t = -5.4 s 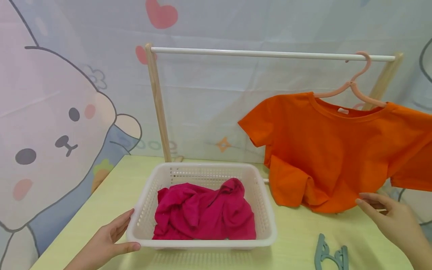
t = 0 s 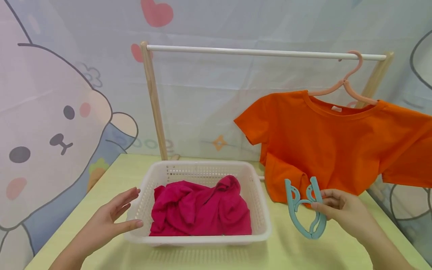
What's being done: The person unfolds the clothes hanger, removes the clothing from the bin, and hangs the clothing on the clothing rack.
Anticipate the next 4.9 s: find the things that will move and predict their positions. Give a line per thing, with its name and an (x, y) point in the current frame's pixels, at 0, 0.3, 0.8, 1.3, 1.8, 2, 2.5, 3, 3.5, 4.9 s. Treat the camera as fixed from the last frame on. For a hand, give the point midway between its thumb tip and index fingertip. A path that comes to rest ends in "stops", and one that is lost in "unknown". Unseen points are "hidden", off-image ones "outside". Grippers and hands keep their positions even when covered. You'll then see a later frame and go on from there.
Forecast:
teal folding clothes hanger: (308, 220) (288, 210) (258, 202) (241, 204) (236, 208) (236, 210) (235, 211) (234, 211) (228, 205) (225, 189)
left hand: (144, 201) (167, 192) (199, 181) (219, 182) (228, 196) (228, 197) (226, 199) (220, 192) (211, 185) (201, 174)
right hand: (305, 196) (288, 187) (260, 182) (246, 184) (241, 189) (241, 190) (242, 190) (248, 186) (252, 182) (257, 172)

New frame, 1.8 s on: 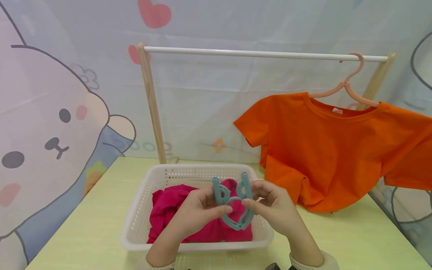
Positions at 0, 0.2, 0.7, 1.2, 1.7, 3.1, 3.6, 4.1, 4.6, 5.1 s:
teal folding clothes hanger: (236, 213) (237, 215) (235, 216) (234, 216) (229, 210) (225, 194) (225, 194) (221, 201) (220, 208) (219, 208)
left hand: (228, 201) (228, 202) (226, 203) (219, 197) (211, 189) (200, 178) (200, 179) (198, 184) (202, 190) (202, 190)
right hand: (242, 193) (241, 194) (243, 194) (248, 190) (253, 186) (258, 176) (257, 178) (264, 180) (252, 198) (249, 206)

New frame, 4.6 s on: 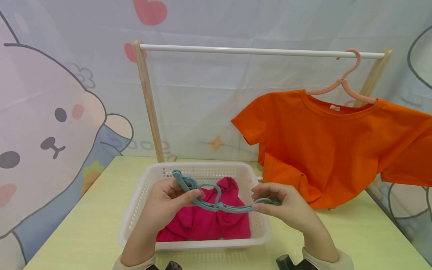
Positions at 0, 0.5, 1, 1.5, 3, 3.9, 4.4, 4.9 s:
teal folding clothes hanger: (218, 206) (217, 207) (218, 205) (218, 203) (212, 195) (210, 190) stops
left hand: (199, 189) (199, 188) (198, 188) (197, 187) (190, 181) (186, 176) stops
right hand: (250, 196) (247, 204) (249, 195) (256, 184) (281, 172) (283, 167) (283, 166) (291, 165)

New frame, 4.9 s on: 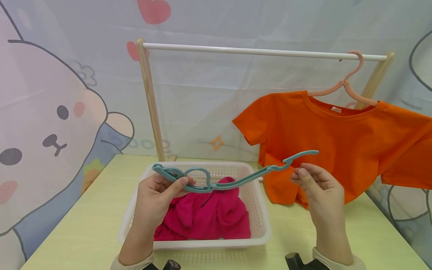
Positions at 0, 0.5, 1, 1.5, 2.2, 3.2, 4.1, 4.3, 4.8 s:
teal folding clothes hanger: (211, 187) (220, 193) (231, 205) (236, 212) (238, 213) (243, 203) (248, 190) (249, 189) (247, 186)
left hand: (189, 177) (199, 182) (211, 189) (220, 194) (221, 196) (217, 187) (215, 181) stops
right hand: (292, 166) (280, 174) (255, 189) (236, 204) (233, 213) (238, 201) (246, 188) (246, 186) (244, 184)

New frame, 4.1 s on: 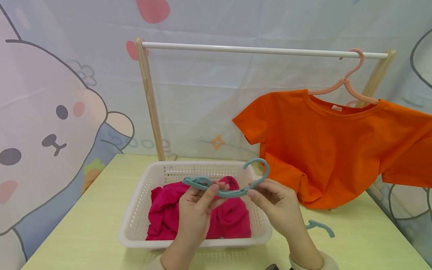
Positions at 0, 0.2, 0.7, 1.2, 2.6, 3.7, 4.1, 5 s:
teal folding clothes hanger: (248, 190) (249, 188) (248, 186) (248, 186) (260, 197) (259, 199) (262, 197) (271, 192)
left hand: (215, 181) (215, 180) (214, 180) (214, 181) (227, 200) (227, 204) (223, 198) (209, 182)
right hand: (246, 187) (246, 185) (244, 183) (245, 185) (257, 193) (251, 197) (254, 196) (262, 189)

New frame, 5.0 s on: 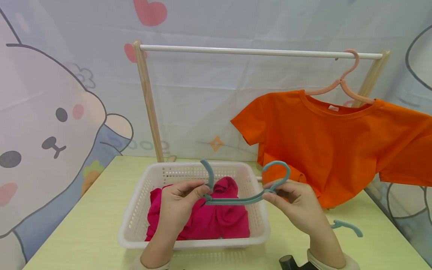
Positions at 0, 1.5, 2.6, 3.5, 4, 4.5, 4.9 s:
teal folding clothes hanger: (268, 192) (272, 180) (287, 178) (296, 178) stops
left hand: (207, 182) (191, 172) (196, 184) (191, 212) (190, 217) (189, 215) (186, 210)
right hand: (260, 189) (263, 177) (277, 175) (285, 173) stops

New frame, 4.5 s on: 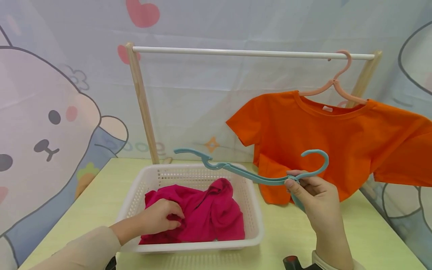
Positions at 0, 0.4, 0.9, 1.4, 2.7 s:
teal folding clothes hanger: (290, 178) (288, 179) (284, 180) (282, 181) (280, 181)
magenta shirt: (196, 214) (196, 214) (193, 213) (190, 208) (189, 208)
left hand: (183, 217) (180, 212) (175, 185) (171, 162) (184, 162)
right hand: (281, 175) (279, 175) (275, 176) (271, 178) (270, 179)

